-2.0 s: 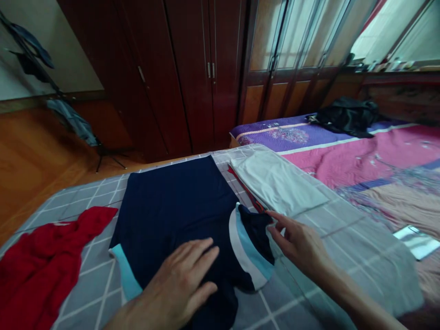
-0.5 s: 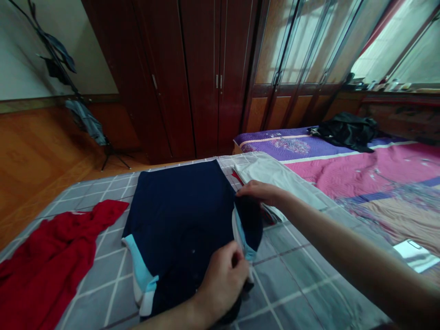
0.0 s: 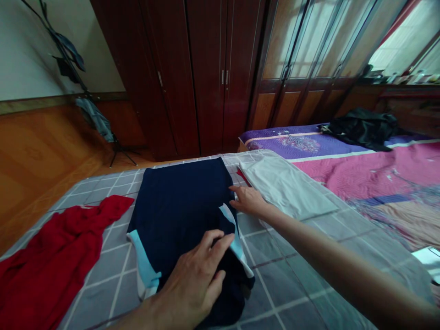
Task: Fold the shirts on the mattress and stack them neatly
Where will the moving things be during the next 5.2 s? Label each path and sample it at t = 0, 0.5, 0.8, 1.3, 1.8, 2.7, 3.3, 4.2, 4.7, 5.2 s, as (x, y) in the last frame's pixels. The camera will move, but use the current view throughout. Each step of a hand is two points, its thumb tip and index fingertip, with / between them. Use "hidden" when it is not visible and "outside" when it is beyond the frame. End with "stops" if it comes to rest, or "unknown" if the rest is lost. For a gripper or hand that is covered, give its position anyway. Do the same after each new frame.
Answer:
navy polo shirt with light blue trim: (187, 225) (191, 220) (193, 220) (197, 209) (199, 209) (199, 222) (197, 220) (199, 229) (195, 218) (193, 215)
left hand: (217, 272)/(234, 247) (237, 241)/(237, 229) (237, 229)/(231, 222) (233, 204)/(228, 201) (226, 239)/(233, 224) (262, 258)/(260, 259) (270, 267)/(270, 271) (160, 292)/(169, 283) (139, 286)/(148, 284) (147, 273)/(153, 277)
right hand: (233, 201)/(230, 193) (240, 204)/(231, 201) (246, 200)/(241, 200) (245, 201)/(242, 204) (246, 202)/(243, 205) (245, 202)/(241, 204) (238, 204)/(241, 205) (229, 217)/(227, 197) (199, 298)/(190, 301) (197, 257)/(190, 260)

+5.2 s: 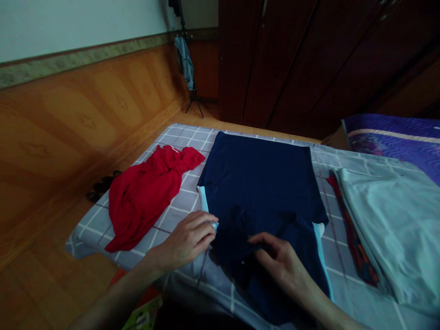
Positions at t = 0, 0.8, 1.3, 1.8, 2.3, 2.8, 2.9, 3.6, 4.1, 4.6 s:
navy polo shirt with light blue trim: (261, 211) (262, 205) (265, 204) (265, 206) (263, 208) (257, 214) (256, 215) (256, 213) (258, 204) (259, 201)
left hand: (211, 236)/(214, 241) (195, 212)/(195, 218) (204, 245)/(211, 234) (189, 249)/(206, 236) (210, 244)/(221, 221) (194, 265)/(213, 263) (193, 262)/(211, 263) (202, 245)/(220, 233) (220, 233)/(228, 238) (223, 237)/(240, 220)
right hand: (254, 253)/(245, 247) (230, 297)/(218, 295) (225, 300)/(214, 297) (227, 302)/(214, 296) (234, 302)/(218, 292) (318, 327)/(295, 298) outside/(299, 302) (308, 285)/(293, 258) (290, 254)/(292, 271) (287, 256)/(276, 246)

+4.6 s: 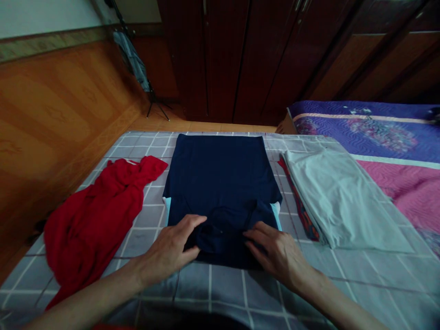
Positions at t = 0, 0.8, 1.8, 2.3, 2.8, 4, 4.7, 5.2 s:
navy polo shirt with light blue trim: (222, 197) (223, 200) (222, 227) (222, 208) (223, 190) (222, 179) (220, 179) (222, 183)
left hand: (192, 243)/(206, 221) (185, 257)/(181, 230) (164, 296)/(178, 289) unknown
right hand: (251, 242)/(242, 235) (259, 262)/(260, 249) (308, 311)/(290, 316) unknown

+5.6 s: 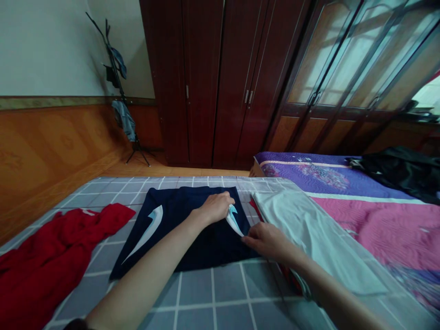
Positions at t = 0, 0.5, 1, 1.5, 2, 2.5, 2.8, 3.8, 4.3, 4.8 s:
navy polo shirt with light blue trim: (186, 225) (190, 225) (188, 225) (187, 225) (192, 229) (188, 226) (188, 227) (193, 233) (179, 233) (181, 224)
left hand: (228, 207)/(235, 210) (232, 201)/(235, 202) (235, 201)/(235, 200) (227, 200)/(233, 203) (225, 204)/(232, 205) (233, 200)/(233, 201) (238, 205)/(238, 198) (208, 218)/(209, 213) (133, 244)/(137, 246) (126, 239)/(127, 239)
right hand: (245, 236)/(252, 247) (258, 251)/(259, 260) (262, 260)/(265, 268) (262, 260)/(265, 268) (264, 260)/(264, 267) (261, 256)/(265, 265) (264, 259)/(267, 268) unknown

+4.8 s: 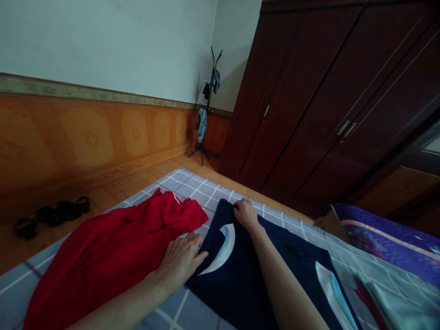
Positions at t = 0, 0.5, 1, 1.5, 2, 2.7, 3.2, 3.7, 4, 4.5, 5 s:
navy polo shirt with light blue trim: (254, 266) (255, 265) (254, 266) (256, 272) (260, 274) (265, 278) stops
left hand: (202, 250)/(202, 250) (192, 246)/(193, 250) (203, 245)/(207, 240) (202, 246)/(206, 244) (213, 267)/(210, 265) (218, 251)/(214, 267) (212, 252)/(209, 257) (218, 252)/(218, 261) (216, 261)/(214, 272) (213, 243)/(207, 245) (211, 245)/(204, 251)
right hand: (238, 208)/(234, 206) (232, 207)/(233, 204) (222, 207)/(224, 201) (232, 206)/(231, 205) (231, 225)/(230, 227) (235, 218)/(235, 221) (232, 224)/(228, 219) (231, 222)/(231, 225) (231, 223)/(232, 225) (232, 219)/(232, 221) (230, 220)/(229, 222)

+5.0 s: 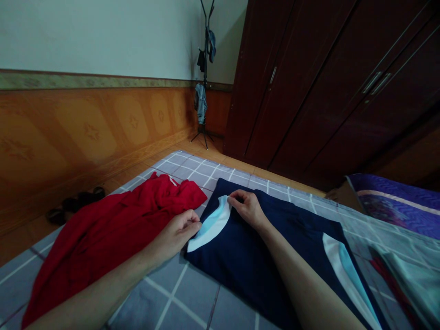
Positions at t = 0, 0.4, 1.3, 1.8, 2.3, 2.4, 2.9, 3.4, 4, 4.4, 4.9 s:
navy polo shirt with light blue trim: (263, 255) (263, 253) (262, 254) (264, 256) (264, 255) (264, 255) (263, 255) (276, 256) (266, 249) stops
left hand: (205, 224)/(199, 230) (202, 240)/(202, 229) (201, 242)/(198, 237) (206, 249)/(199, 248) (200, 248)/(201, 245) (201, 248)/(197, 248) (208, 264)/(224, 244) (208, 283)/(223, 246) (210, 282)/(223, 245) (209, 282)/(223, 245) (198, 266)/(227, 268)
right hand: (229, 198)/(228, 200) (229, 200)/(227, 200) (231, 199)/(228, 200) (231, 196)/(230, 198) (231, 197)/(229, 199) (231, 196)/(230, 197) (218, 207)/(218, 192) (223, 207)/(229, 188) (285, 221)/(292, 207) (288, 221)/(299, 205) outside

